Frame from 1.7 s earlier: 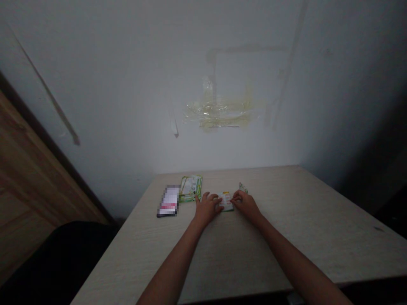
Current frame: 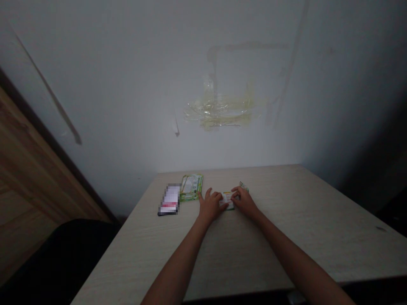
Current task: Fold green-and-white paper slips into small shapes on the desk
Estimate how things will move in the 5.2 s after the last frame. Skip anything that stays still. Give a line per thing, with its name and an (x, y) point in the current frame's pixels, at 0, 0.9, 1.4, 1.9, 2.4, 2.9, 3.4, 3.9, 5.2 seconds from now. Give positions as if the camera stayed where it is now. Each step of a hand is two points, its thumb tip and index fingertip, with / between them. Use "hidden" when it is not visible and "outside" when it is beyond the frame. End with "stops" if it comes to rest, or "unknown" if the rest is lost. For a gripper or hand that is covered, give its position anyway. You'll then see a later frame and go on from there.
right hand: (234, 198)/(232, 192) (236, 206)/(235, 201) (235, 210)/(236, 203) (234, 207)/(236, 201) (233, 201)/(234, 199) (232, 200)/(234, 197) (232, 199)/(233, 197) (234, 196)/(232, 194) (230, 198)/(229, 198)

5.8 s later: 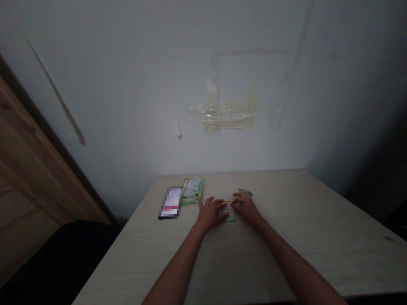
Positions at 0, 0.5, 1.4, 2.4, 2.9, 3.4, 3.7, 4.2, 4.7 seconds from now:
right hand: (234, 205)/(232, 206) (232, 200)/(231, 200) (233, 205)/(232, 206) (234, 216)/(236, 215) (235, 212)/(235, 213) (233, 209)/(233, 210) (232, 205)/(231, 206) (231, 200)/(229, 199) (232, 200)/(228, 195)

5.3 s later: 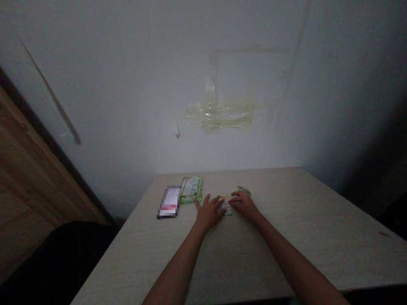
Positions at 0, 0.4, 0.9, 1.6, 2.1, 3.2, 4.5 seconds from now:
right hand: (231, 202)/(230, 203) (230, 199)/(228, 198) (230, 200)/(227, 195) (231, 201)/(227, 197) (232, 202)/(229, 202) (234, 214)/(230, 203) (232, 205)/(231, 205)

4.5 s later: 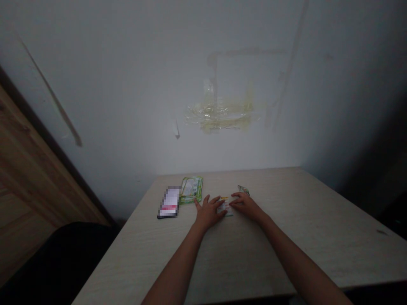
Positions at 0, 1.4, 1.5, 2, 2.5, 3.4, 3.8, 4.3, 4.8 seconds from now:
left hand: (227, 212)/(225, 201) (222, 206)/(222, 199) (221, 206)/(222, 200) (221, 208)/(221, 203) (222, 205)/(221, 205) (220, 206)/(220, 200) (219, 205)/(220, 202) (224, 212)/(225, 205) (225, 215)/(224, 205)
right hand: (232, 205)/(231, 205) (232, 204)/(228, 203) (232, 205)/(228, 203) (230, 209)/(227, 202) (229, 210)/(227, 204) (238, 200)/(231, 187) (236, 204)/(232, 203) (232, 210)/(227, 204) (232, 213)/(227, 207)

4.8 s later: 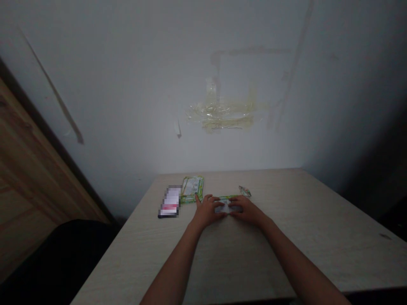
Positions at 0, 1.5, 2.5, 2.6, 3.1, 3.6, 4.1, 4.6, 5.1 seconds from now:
left hand: (226, 215)/(225, 205) (221, 207)/(223, 200) (224, 206)/(225, 205) (225, 207)/(226, 205) (227, 210)/(228, 209) (224, 208)/(225, 207) stops
right hand: (232, 213)/(228, 208) (233, 205)/(230, 198) (233, 204)/(229, 204) (235, 202)/(230, 202) (234, 203)/(229, 199) (232, 205)/(227, 201) stops

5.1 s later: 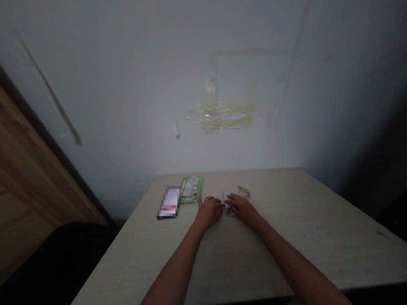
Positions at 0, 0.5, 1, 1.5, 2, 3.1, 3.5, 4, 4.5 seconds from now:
right hand: (231, 206)/(224, 202) (231, 206)/(225, 202) (230, 207)/(225, 202) (230, 207)/(225, 203) (232, 204)/(226, 201) (234, 203)/(229, 202) (235, 203)/(230, 202) (235, 201)/(231, 201) (235, 200)/(236, 201)

